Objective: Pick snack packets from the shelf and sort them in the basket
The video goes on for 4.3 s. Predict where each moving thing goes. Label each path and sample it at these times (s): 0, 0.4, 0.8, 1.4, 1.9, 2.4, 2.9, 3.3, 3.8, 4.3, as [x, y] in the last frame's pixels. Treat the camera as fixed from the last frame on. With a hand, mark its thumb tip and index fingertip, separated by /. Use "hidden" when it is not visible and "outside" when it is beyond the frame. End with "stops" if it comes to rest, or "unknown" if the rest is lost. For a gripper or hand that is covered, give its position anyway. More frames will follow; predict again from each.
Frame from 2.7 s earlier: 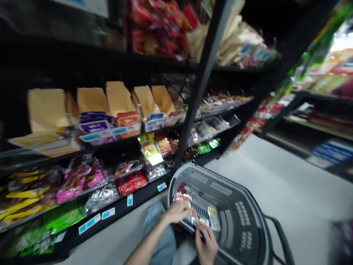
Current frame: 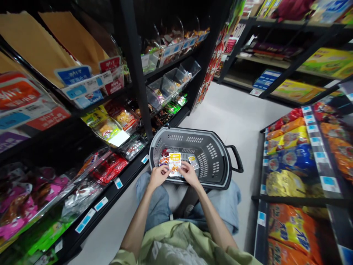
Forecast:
right hand: [178, 168]/[178, 164] [177, 169]/[178, 166] [177, 169]/[179, 168] [177, 169]/[179, 168] [176, 172]/[177, 170] [175, 172]/[179, 172] [176, 171]/[177, 169] stops

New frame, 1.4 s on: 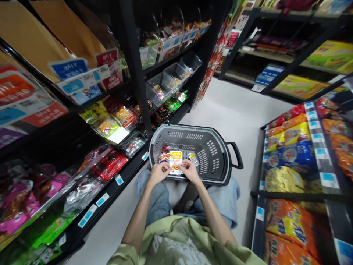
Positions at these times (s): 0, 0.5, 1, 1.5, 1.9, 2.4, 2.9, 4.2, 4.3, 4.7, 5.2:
left hand: [171, 168]/[170, 168] [170, 168]/[170, 164] stops

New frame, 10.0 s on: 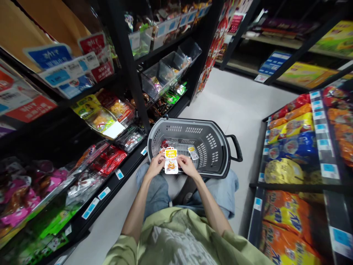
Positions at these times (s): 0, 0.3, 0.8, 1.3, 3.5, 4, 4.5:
left hand: [166, 160]/[167, 158] [166, 160]/[167, 159] [166, 161]/[167, 158] [169, 160]/[168, 154] [173, 164]/[170, 164] stops

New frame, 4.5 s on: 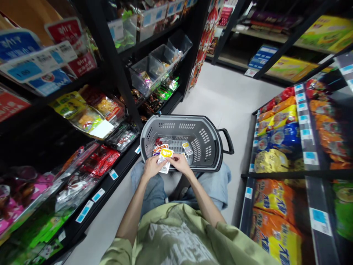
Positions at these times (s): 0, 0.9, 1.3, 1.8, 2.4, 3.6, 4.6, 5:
left hand: [166, 160]/[163, 161] [165, 160]/[162, 162] [161, 156]/[162, 157] stops

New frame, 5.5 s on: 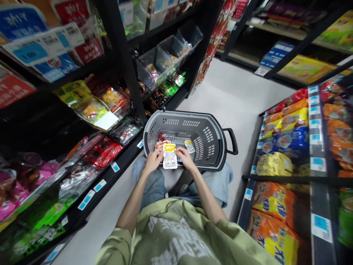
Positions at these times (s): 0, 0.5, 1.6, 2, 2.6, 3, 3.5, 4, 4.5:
left hand: [163, 151]/[164, 154] [163, 152]/[164, 152] [164, 154]/[167, 149] [163, 154]/[166, 153] [161, 150]/[162, 146] stops

